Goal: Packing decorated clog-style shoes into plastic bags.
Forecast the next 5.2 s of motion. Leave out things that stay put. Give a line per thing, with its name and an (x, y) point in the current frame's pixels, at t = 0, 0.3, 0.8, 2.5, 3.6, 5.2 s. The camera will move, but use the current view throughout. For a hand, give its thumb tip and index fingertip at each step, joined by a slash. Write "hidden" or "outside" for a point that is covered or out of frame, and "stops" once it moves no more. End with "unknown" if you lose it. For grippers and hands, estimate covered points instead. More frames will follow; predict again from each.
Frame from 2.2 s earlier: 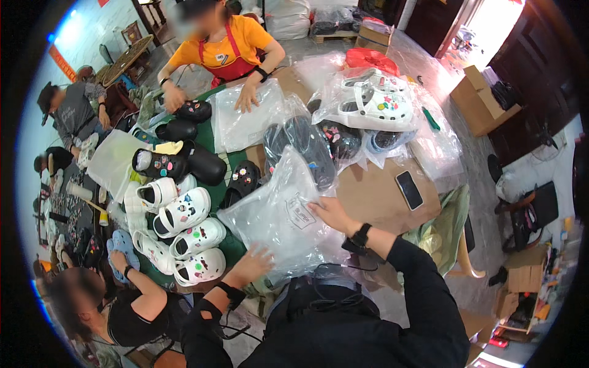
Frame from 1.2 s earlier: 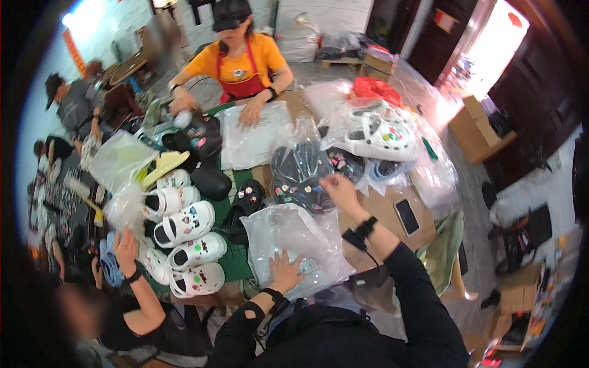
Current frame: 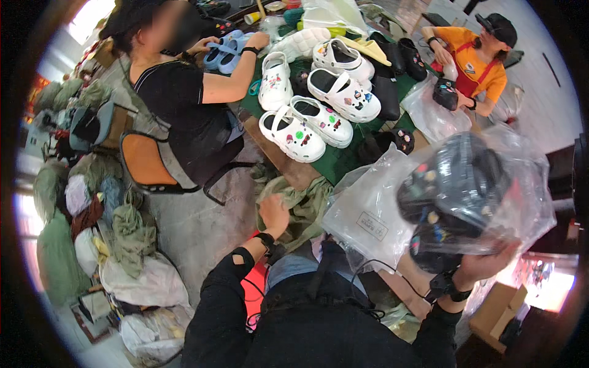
bagged pair of black clogs: (465, 198) (371, 218) (287, 207) hidden hidden hidden
green woven sack: (299, 210) (296, 202) (270, 203) (246, 207) (231, 220) (287, 219)
left hand: (290, 205)/(282, 197) (293, 207)/(274, 195) (259, 202)/(256, 191) (227, 187)/(245, 205) (202, 212)/(217, 209) (287, 209)/(284, 207)
right hand: (503, 243)/(511, 234) (435, 260)/(423, 251) (286, 267)/(279, 263) (244, 217)/(243, 215) (261, 231)/(262, 220) (319, 207)/(322, 209)

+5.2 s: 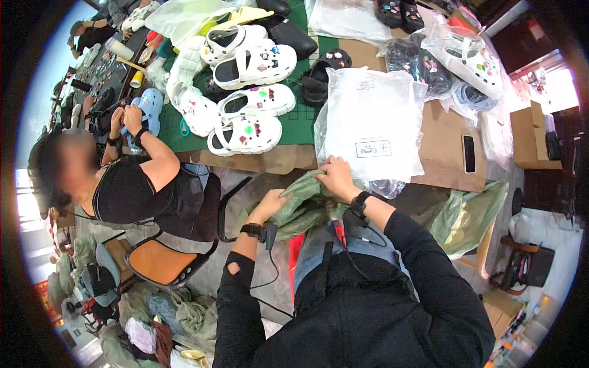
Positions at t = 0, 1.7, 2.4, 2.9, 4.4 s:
green woven sack: (302, 204) (292, 192) (292, 187) (290, 192) hidden
left hand: (295, 195)/(292, 196) (270, 171)/(274, 173) (272, 171)/(276, 174) (270, 188)/(272, 187) (294, 14)/(299, 23)
right hand: (318, 172)/(322, 171) (297, 170)/(300, 160) (311, 185)/(305, 175) (327, 218)/(326, 215) (354, 185)/(355, 174)

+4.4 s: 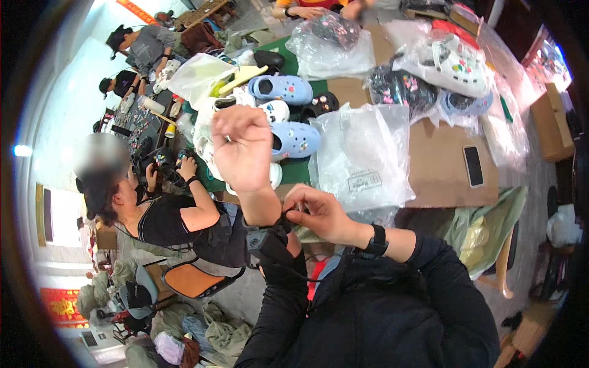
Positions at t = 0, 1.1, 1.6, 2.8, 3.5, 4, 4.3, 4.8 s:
left hand: (216, 119)/(216, 127) (391, 193)/(393, 190) (361, 192)/(358, 187) (367, 218)/(371, 209) (252, 126)/(260, 116) (222, 130)/(227, 125) (208, 136)/(213, 131) (195, 147)/(205, 143)
right hand: (290, 218)/(287, 210) (382, 102)/(362, 116) (376, 63)/(356, 69) (439, 70)/(421, 98) (309, 190)/(304, 184) (284, 238)/(287, 230) (285, 258)/(289, 254) (279, 266)/(281, 262)

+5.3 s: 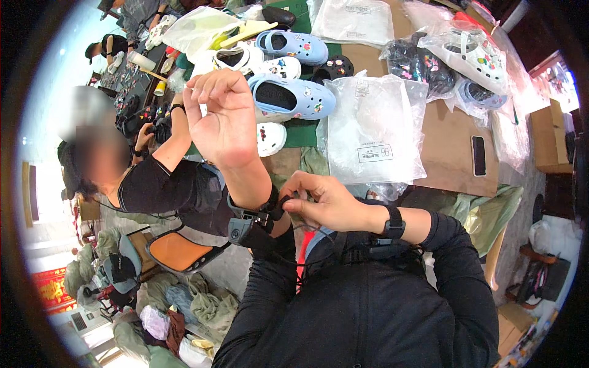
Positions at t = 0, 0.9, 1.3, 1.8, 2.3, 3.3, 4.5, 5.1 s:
green woven sack: (299, 164) (299, 164) (291, 186) (288, 199) (301, 204) (333, 222) (303, 214) (294, 233)
bagged pair of white clogs: (471, 57) (471, 57) (471, 57) (471, 57) (471, 57) (458, 28) (306, 249) (311, 224)
left hand: (184, 88)/(186, 91) (293, 204)/(296, 204) (314, 217)/(310, 204) (296, 238)/(296, 232) (288, 262)/(289, 254) (308, 275)/(289, 261) (277, 272)/(282, 262) (270, 263)/(280, 253)
right hand: (286, 203)/(285, 199) (321, 223)/(316, 211) (346, 220)/(345, 216) (362, 227)/(356, 227) (361, 220)/(357, 216) (465, 35)/(467, 32) (334, 233)/(328, 226) (306, 219)/(294, 216)

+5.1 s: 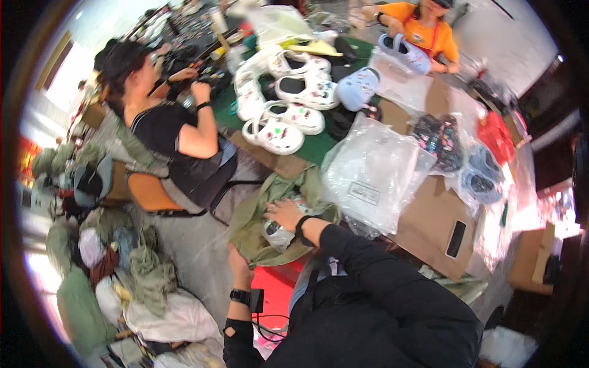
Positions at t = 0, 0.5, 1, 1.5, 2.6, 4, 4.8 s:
green woven sack: (271, 216) (282, 212) (283, 213) (280, 218) (230, 234) (269, 218) (284, 216)
bagged pair of white clogs: (283, 228) (308, 212) hidden hidden hidden hidden hidden
bagged pair of blue clogs: (481, 175) (481, 175) (485, 177) (483, 174) (297, 216) (284, 203) hidden
left hand: (231, 241)/(244, 238) (217, 220)/(229, 215) (219, 220)/(230, 216) (221, 224)/(231, 222) (219, 231)/(234, 226) (217, 232)/(231, 225) (231, 216)/(242, 208)
right hand: (281, 223)/(272, 215) (377, 187)/(382, 174) (480, 188)/(483, 176) (484, 191)/(489, 182) (357, 206)/(352, 203) (279, 260)/(272, 252) (439, 167)/(450, 166)

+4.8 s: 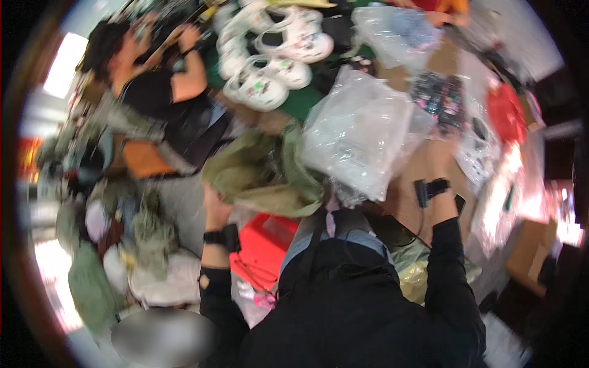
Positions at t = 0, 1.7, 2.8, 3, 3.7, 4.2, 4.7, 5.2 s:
green woven sack: (262, 177) (266, 180) (244, 173) (252, 179) (259, 176) (256, 180) (254, 175) (239, 175)
bagged pair of black clogs with pink charms: (436, 103) (456, 111) (287, 172) (264, 181) hidden hidden hidden hidden
bagged pair of white clogs: (479, 149) (479, 149) (479, 149) (479, 149) (462, 135) (438, 78) (237, 193) (251, 175)
left hand: (208, 179)/(220, 171) (220, 189)/(223, 195) (225, 215)/(204, 197) (210, 198)/(205, 187) (216, 199)/(214, 188) (206, 193)/(216, 194) (206, 193)/(217, 193) (187, 190)/(199, 186)
right hand: (434, 130)/(447, 130) (495, 108)/(490, 105) (231, 187)/(232, 185) (274, 152)/(275, 152) (471, 143)/(473, 142) (479, 110)/(473, 92) (252, 193)/(254, 195) (260, 206)/(267, 204)

